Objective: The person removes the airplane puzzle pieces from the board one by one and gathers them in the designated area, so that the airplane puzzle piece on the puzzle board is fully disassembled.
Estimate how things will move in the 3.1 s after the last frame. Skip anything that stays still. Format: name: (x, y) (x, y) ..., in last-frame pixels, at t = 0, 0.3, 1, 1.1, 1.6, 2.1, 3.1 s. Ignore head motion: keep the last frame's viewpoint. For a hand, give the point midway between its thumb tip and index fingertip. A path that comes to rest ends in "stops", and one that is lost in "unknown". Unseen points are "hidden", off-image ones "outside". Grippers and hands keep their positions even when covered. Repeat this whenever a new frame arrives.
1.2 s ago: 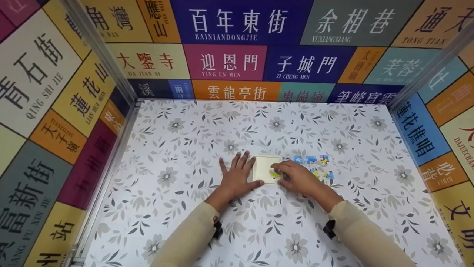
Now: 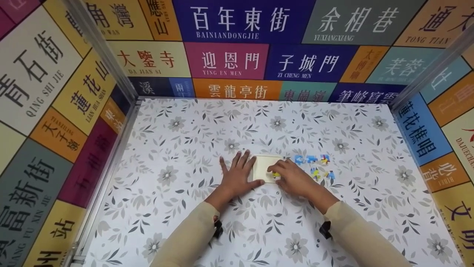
yellow airplane puzzle piece: (276, 175) (276, 175) (280, 173) (283, 174) (306, 184) (328, 189) (334, 195)
right hand: (276, 173) (277, 173) (281, 172) (283, 173) (307, 181) (329, 186) (337, 193)

